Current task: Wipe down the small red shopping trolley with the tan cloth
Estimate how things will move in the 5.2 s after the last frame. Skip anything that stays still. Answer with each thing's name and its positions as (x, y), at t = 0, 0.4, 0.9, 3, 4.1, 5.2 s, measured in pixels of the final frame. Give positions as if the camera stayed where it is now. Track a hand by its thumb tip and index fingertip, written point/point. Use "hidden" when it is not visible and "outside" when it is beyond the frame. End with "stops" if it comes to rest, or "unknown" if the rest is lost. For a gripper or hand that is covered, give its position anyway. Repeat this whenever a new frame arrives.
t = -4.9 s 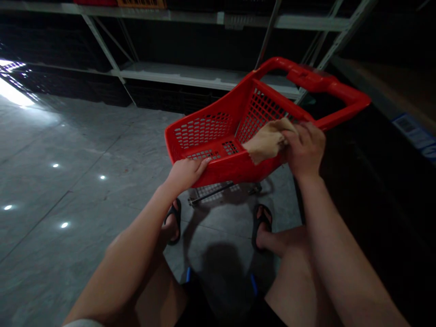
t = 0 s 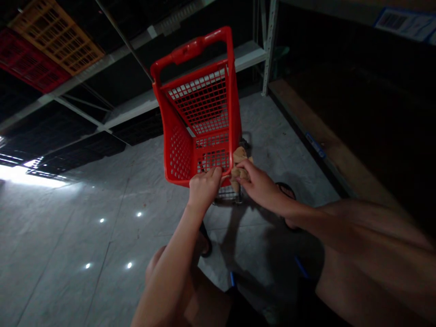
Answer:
small red shopping trolley: (201, 132) (195, 132) (192, 136) (177, 143) (176, 147) (177, 142)
tan cloth: (239, 165) (237, 121) (238, 145) (242, 148) (232, 188) (237, 157)
left hand: (226, 176)/(218, 175) (230, 173)/(232, 166) (218, 172)/(219, 166) (220, 174)/(214, 178) (220, 176)/(214, 181) (204, 160)/(204, 157)
right hand: (238, 176)/(234, 169) (238, 132)/(234, 126) (245, 158)/(245, 149) (235, 158)/(235, 150) (228, 182)/(228, 180) (247, 158)/(238, 156)

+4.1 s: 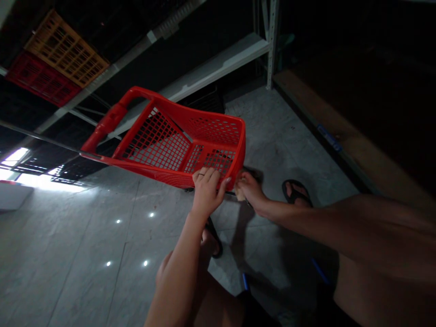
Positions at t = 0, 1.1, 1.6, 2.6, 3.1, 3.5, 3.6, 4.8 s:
tan cloth: (240, 188) (243, 157) (237, 132) (274, 125) (259, 130) (262, 133) (268, 134) (229, 168)
left hand: (227, 177)/(221, 182) (210, 161)/(209, 158) (201, 154)/(197, 159) (201, 158)/(196, 162) stops
right hand: (235, 183)/(236, 180) (254, 158)/(245, 155) (243, 144)/(236, 140) (262, 136)/(263, 131) (262, 133)/(260, 128) (260, 136)/(261, 133) (259, 131)/(258, 127) (233, 169)/(226, 165)

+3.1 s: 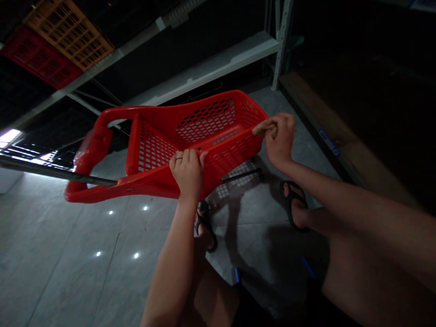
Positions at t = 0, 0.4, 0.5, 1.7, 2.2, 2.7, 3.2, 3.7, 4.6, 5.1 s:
small red shopping trolley: (184, 144) (181, 145) (180, 145) (179, 145) (190, 142) (190, 141) (184, 141) (176, 147) (167, 157) (172, 160)
tan cloth: (266, 128) (268, 131) (274, 132) (232, 164) (241, 166) (226, 137) (206, 150) (216, 180) (150, 163) (213, 187)
left hand: (206, 151)/(200, 156) (205, 151)/(201, 156) (206, 150)/(201, 156) (208, 152)/(201, 157) (220, 147)/(220, 143) (185, 154)/(188, 147) (181, 151)/(185, 151) (166, 169)/(169, 152) (127, 181)/(125, 161) (127, 183)/(124, 162)
right hand: (268, 131)/(267, 126) (266, 134)/(266, 131) (266, 128)/(265, 124) (236, 165)/(229, 160) (237, 177)/(230, 176) (224, 157)/(216, 152) (212, 151)/(204, 147) (214, 189)/(207, 190) (157, 178)/(145, 174) (210, 195)/(204, 193)

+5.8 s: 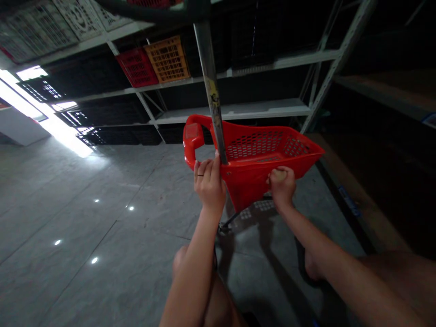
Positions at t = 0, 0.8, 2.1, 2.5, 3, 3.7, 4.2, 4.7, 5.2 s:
small red shopping trolley: (249, 162) (255, 161) (290, 187) (298, 182) (311, 179) (315, 174) (342, 191) (330, 180) (328, 179)
tan cloth: (279, 173) (318, 130) (308, 162) (394, 182) (349, 153) (404, 156) (332, 164) (352, 165) outside
left hand: (217, 171)/(221, 154) (282, 184)/(263, 184) (271, 172)/(268, 159) (264, 168)/(244, 178) (297, 160)/(270, 170) (288, 158)/(267, 168) (335, 155)/(328, 129) (348, 186)/(348, 166) outside
right hand: (272, 172)/(278, 167) (319, 107)/(316, 94) (283, 187)/(277, 163) (386, 186)/(362, 177) (333, 176)/(317, 159) (408, 156)/(387, 154) (370, 132)/(320, 126) (383, 148)/(355, 157) (401, 159)/(376, 161)

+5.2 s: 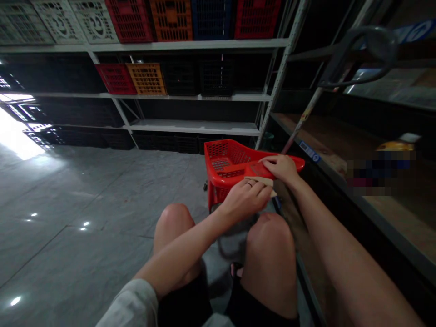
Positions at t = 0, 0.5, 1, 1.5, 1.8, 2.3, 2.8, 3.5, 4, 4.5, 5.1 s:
small red shopping trolley: (238, 173) (236, 164) (233, 156) (236, 158) (238, 169) (238, 170) (230, 169) (224, 170) (223, 171) (220, 170) (217, 169)
tan cloth: (264, 184) (242, 162) (229, 148) (257, 167) (221, 171) (247, 173) (203, 170) (242, 173) (191, 189) (221, 191) (254, 165)
left hand: (264, 194)/(262, 188) (241, 184)/(248, 180) (220, 150)/(227, 148) (250, 167)/(254, 163) (217, 170)/(218, 169) (241, 179)/(245, 173) (196, 172)/(196, 171) (226, 178)/(228, 178) (186, 181)/(188, 182) (207, 182)/(217, 174) (248, 177)/(257, 168)
right hand: (264, 161)/(259, 162) (242, 159)/(235, 158) (239, 150)/(234, 147) (263, 156)/(258, 157) (254, 171)/(253, 174) (254, 173)/(256, 180) (256, 171)/(255, 175) (254, 163)/(258, 167) (246, 163)/(251, 171) unknown

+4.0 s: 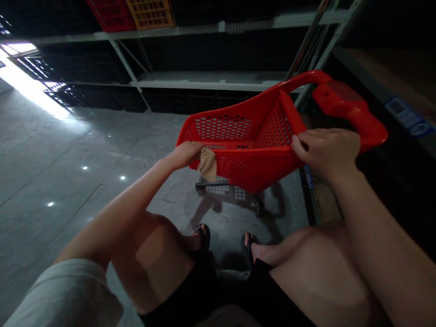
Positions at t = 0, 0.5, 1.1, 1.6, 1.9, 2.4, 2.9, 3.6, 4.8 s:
small red shopping trolley: (252, 145) (249, 144) (245, 142) (244, 140) (246, 140) (249, 135) (242, 124) (257, 132) (267, 145)
tan cloth: (208, 164) (247, 171) (308, 139) (294, 141) (261, 174) (249, 166) (240, 150) (249, 149) (209, 156)
left hand: (202, 155)/(204, 155) (229, 158)/(243, 148) (294, 157)/(311, 143) (280, 167)/(305, 161) (259, 181)/(272, 184) (247, 173)/(259, 171) (235, 147)/(237, 143) (234, 144)/(237, 141) (202, 147)/(207, 145)

